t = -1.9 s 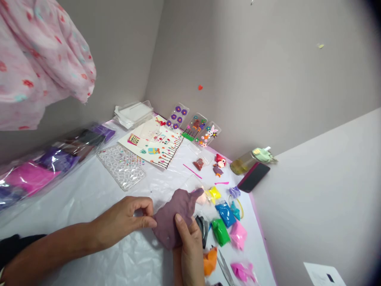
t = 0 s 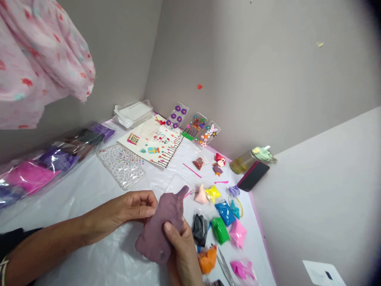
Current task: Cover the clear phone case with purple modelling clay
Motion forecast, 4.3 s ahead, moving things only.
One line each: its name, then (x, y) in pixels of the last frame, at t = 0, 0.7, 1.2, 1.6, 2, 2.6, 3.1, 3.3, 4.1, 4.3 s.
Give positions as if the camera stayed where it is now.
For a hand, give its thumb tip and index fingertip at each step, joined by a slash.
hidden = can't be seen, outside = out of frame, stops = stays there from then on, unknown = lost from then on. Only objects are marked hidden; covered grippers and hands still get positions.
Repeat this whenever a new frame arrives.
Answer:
phone case covered in purple clay: (161, 227) (168, 225) (169, 226) (170, 226) (170, 225) (168, 227) (164, 229) stops
left hand: (160, 208)/(152, 214) (163, 218)/(153, 222) (164, 213)/(154, 223) (164, 210)/(154, 224) (163, 224)/(154, 225) (163, 217)/(154, 223) (162, 215)/(154, 222) (159, 218)/(151, 222) (161, 214)/(151, 220) (163, 219)/(149, 221)
right hand: (167, 222)/(163, 211) (170, 219)/(168, 212) (171, 220)/(170, 211) (172, 220)/(171, 211) (173, 219)/(173, 211) (171, 221)/(170, 212) (165, 225)/(164, 216) (164, 224)/(162, 214) stops

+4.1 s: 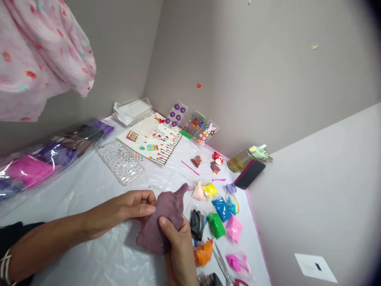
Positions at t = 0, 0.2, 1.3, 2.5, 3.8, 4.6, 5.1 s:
phone case covered in purple clay: (161, 222) (160, 222) (157, 225) (154, 229) (156, 228) (153, 231) (153, 230)
left hand: (160, 206)/(150, 213) (161, 211)/(148, 214) (156, 201)/(152, 208) (155, 203)/(150, 207) (157, 193)/(150, 205) (153, 201)/(149, 207) (151, 197)/(147, 206)
right hand: (161, 217)/(161, 207) (160, 218)/(160, 207) (156, 223)/(156, 209) (155, 228)/(153, 214) (152, 225)/(154, 211) (152, 230)/(150, 216) (150, 228)/(151, 214)

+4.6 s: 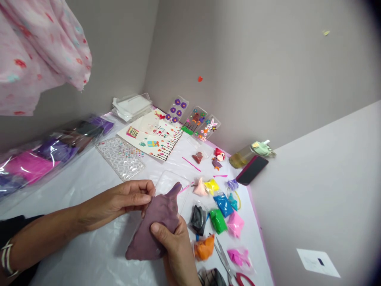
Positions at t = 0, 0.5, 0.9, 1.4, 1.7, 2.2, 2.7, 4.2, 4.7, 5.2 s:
phone case covered in purple clay: (154, 226) (154, 225) (156, 224) (154, 224) (157, 223) (159, 221) (160, 219) (156, 225) stops
left hand: (154, 196)/(150, 203) (152, 193)/(148, 202) (156, 195)/(150, 200) (157, 190)/(147, 202) (159, 201)/(148, 206) (159, 193)/(150, 207) (159, 199)/(149, 210) (156, 204)/(148, 206) (152, 207)/(150, 210) (152, 202)/(148, 207)
right hand: (153, 225)/(151, 212) (151, 223)/(152, 210) (152, 221)/(153, 208) (151, 220)/(152, 209) (153, 220)/(155, 207) (158, 216)/(158, 205) (159, 215)/(158, 203) (156, 222)/(155, 210) (157, 225)/(153, 213) (152, 226)/(151, 214)

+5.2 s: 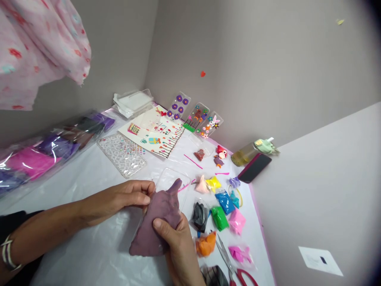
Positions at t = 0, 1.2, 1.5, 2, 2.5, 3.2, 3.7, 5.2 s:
phone case covered in purple clay: (157, 222) (153, 225) (156, 224) (156, 226) (154, 226) (160, 221) (159, 219) (149, 221)
left hand: (154, 200)/(150, 204) (154, 187)/(149, 199) (159, 193)/(153, 197) (159, 193)/(154, 197) (156, 196)/(150, 199) (161, 196)/(151, 202) (160, 201)/(152, 201) (162, 203)/(156, 203)
right hand: (155, 223)/(154, 211) (150, 225)/(151, 214) (154, 221)/(153, 208) (157, 224)/(155, 212) (155, 225)/(154, 212) (158, 218)/(157, 205) (159, 217)/(158, 205) (163, 213)/(161, 212)

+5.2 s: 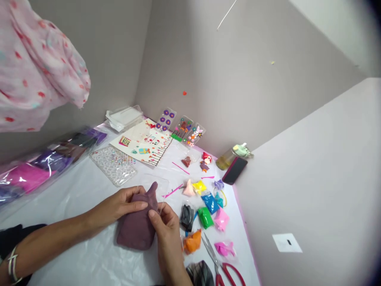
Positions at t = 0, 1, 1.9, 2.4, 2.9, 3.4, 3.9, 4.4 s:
phone case covered in purple clay: (138, 220) (138, 229) (148, 220) (148, 225) (147, 222) (148, 222) (150, 224) (147, 232)
left hand: (150, 204)/(144, 206) (151, 213)/(153, 208) (160, 205)/(159, 202) (158, 208)/(158, 206) (155, 201)/(155, 202) (154, 197)/(156, 195) (156, 203)/(157, 201) (158, 213)/(157, 209)
right hand: (151, 212)/(149, 213) (147, 215)/(153, 225) (159, 208)/(161, 217) (157, 209)/(158, 216) (156, 209)/(157, 215) (154, 212)/(151, 210) (162, 207)/(160, 212) (161, 207)/(159, 217)

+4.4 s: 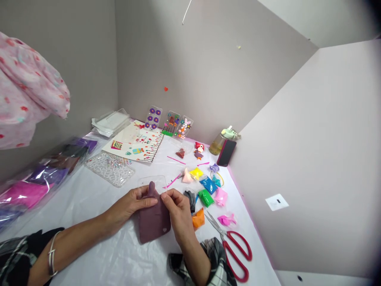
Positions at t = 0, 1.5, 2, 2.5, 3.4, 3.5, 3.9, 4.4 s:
phone case covered in purple clay: (154, 216) (152, 209) (151, 209) (151, 207) (147, 202) (148, 202) (152, 209) (153, 206)
left hand: (160, 199)/(159, 197) (155, 190)/(156, 189) (155, 188)/(155, 187) (154, 187)/(153, 186) (149, 182)/(149, 181) (150, 183)/(150, 182) (157, 199)/(161, 189) (156, 198)/(159, 189)
right hand: (162, 193)/(162, 203) (164, 194)/(162, 199) (162, 195)/(161, 197) (165, 192)/(162, 202) (162, 198)/(162, 206) (165, 193)/(162, 204) (155, 203)/(158, 198) (157, 199)/(156, 196)

